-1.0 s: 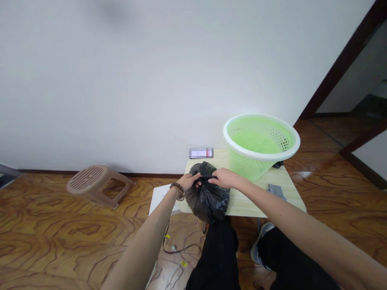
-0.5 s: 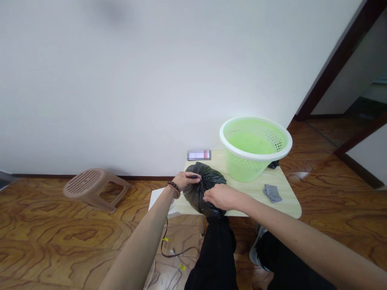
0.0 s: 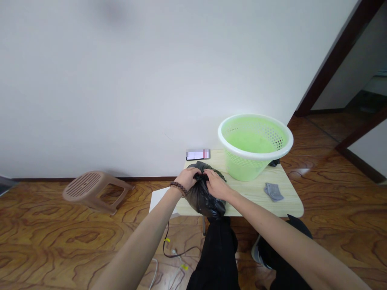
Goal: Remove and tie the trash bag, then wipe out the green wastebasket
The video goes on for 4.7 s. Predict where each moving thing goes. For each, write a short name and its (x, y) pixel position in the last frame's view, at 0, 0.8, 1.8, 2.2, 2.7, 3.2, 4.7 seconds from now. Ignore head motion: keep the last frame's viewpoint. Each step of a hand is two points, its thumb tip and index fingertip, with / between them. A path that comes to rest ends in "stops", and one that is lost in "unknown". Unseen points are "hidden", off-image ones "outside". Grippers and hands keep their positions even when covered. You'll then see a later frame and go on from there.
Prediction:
black trash bag: (206, 194) (203, 192) (202, 193) (203, 192) (202, 191) (203, 192) (198, 187)
left hand: (195, 178)/(202, 174) (196, 174)/(196, 175) (197, 179)/(196, 177) (198, 178)/(197, 183) (197, 179)/(193, 186) (196, 177)/(194, 185) (189, 192)/(183, 184)
right hand: (209, 181)/(203, 173) (201, 177)/(196, 173) (210, 174)/(208, 177) (203, 175)/(208, 180) (206, 177)/(210, 183) (202, 176)/(210, 181) (208, 184)/(211, 173)

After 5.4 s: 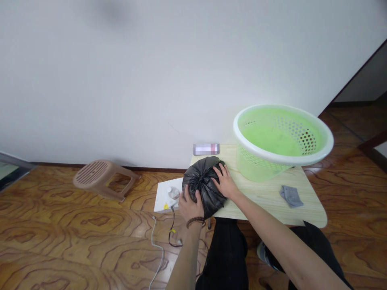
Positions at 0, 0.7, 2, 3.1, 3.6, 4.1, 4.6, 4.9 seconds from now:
black trash bag: (203, 184) (201, 187) (221, 223) (221, 223) (221, 223) hidden hidden hidden
green plastic wastebasket: (276, 143) (276, 143) (276, 143) (274, 151) (292, 204) (263, 215) (267, 223) (287, 226)
small gray cloth: (291, 197) (291, 197) (291, 197) (305, 198) outside outside outside (352, 286)
left hand: (197, 193)/(187, 186) (187, 193)/(181, 186) (267, 176)/(254, 172) (292, 193)/(282, 186) outside/(301, 274) outside outside outside
right hand: (213, 179)/(214, 168) (214, 183)/(218, 172) (289, 202)/(282, 189) (316, 201)/(311, 201) outside unknown

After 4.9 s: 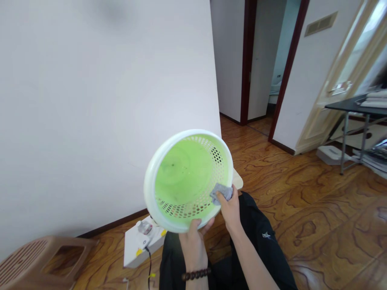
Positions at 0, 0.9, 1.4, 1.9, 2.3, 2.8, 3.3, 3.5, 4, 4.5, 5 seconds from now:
green plastic wastebasket: (188, 180) (178, 181) (177, 180) (183, 182) (183, 185) (188, 180) (186, 178) (185, 183) (183, 180) (182, 180) (177, 181)
small gray cloth: (221, 193) (224, 176) (224, 177) (223, 191) (217, 202) (215, 203) (220, 196) (226, 193) (225, 182) (226, 187) (219, 194)
left hand: (201, 217)/(186, 205) (195, 220)/(181, 209) (195, 220)/(178, 209) (189, 217)/(180, 211) (192, 221)/(184, 212) (193, 220)/(183, 211) stops
right hand: (219, 193)/(229, 183) (223, 178)/(227, 168) (223, 179)/(226, 170) (222, 188)/(223, 183) (218, 197)/(219, 191) (219, 197)/(219, 191) (220, 195)/(221, 187) (225, 190)/(226, 183) (225, 182)/(227, 176) (223, 188)/(224, 185) (219, 193)/(222, 185)

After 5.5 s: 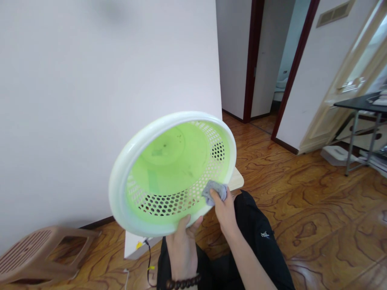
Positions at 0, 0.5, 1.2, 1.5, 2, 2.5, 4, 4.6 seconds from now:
green plastic wastebasket: (173, 172) (176, 173) (182, 174) (178, 174) (181, 172) (173, 173) (169, 170) (174, 174)
small gray cloth: (213, 192) (216, 189) (223, 189) (215, 194) (223, 189) (218, 188) (219, 182) (220, 185)
right hand: (213, 190)/(216, 183) (215, 186)/(218, 179) (221, 189)/(228, 180) (217, 191)/(222, 182) (221, 188)/(233, 179) (217, 184)/(217, 180) (216, 184)/(222, 175) (219, 181)/(220, 174)

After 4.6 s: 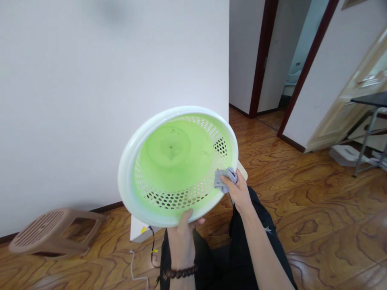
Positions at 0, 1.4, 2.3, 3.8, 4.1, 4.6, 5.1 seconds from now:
green plastic wastebasket: (178, 165) (191, 165) (184, 166) (183, 168) (184, 166) (185, 165) (181, 166)
small gray cloth: (224, 179) (224, 183) (212, 190) (206, 196) (220, 188) (213, 191) (218, 189)
left hand: (192, 206)/(183, 196) (190, 201)/(185, 195) (187, 205)/(183, 200) (183, 207)/(175, 199) (189, 207)/(178, 198) (180, 206)/(166, 196) (179, 206)/(169, 198)
right hand: (223, 175)/(225, 168) (223, 179)/(230, 173) (212, 187)/(216, 179) (208, 193)/(211, 184) (219, 185)/(220, 179) (215, 188)/(218, 181) (215, 187)/(220, 179)

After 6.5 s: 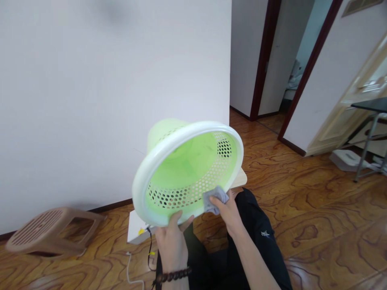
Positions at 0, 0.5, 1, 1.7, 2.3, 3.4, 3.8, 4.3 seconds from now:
green plastic wastebasket: (186, 170) (189, 170) (186, 171) (186, 171) (189, 169) (173, 168) (182, 164) (192, 159)
small gray cloth: (214, 199) (209, 203) (208, 204) (210, 204) (225, 188) (223, 176) (221, 180) (218, 183)
right hand: (212, 197)/(222, 183) (210, 198)/(210, 190) (211, 196)/(211, 190) (211, 197)/(214, 188) (219, 188)/(221, 182) (221, 175)/(221, 169) (218, 180)/(220, 174) (216, 181)/(219, 175)

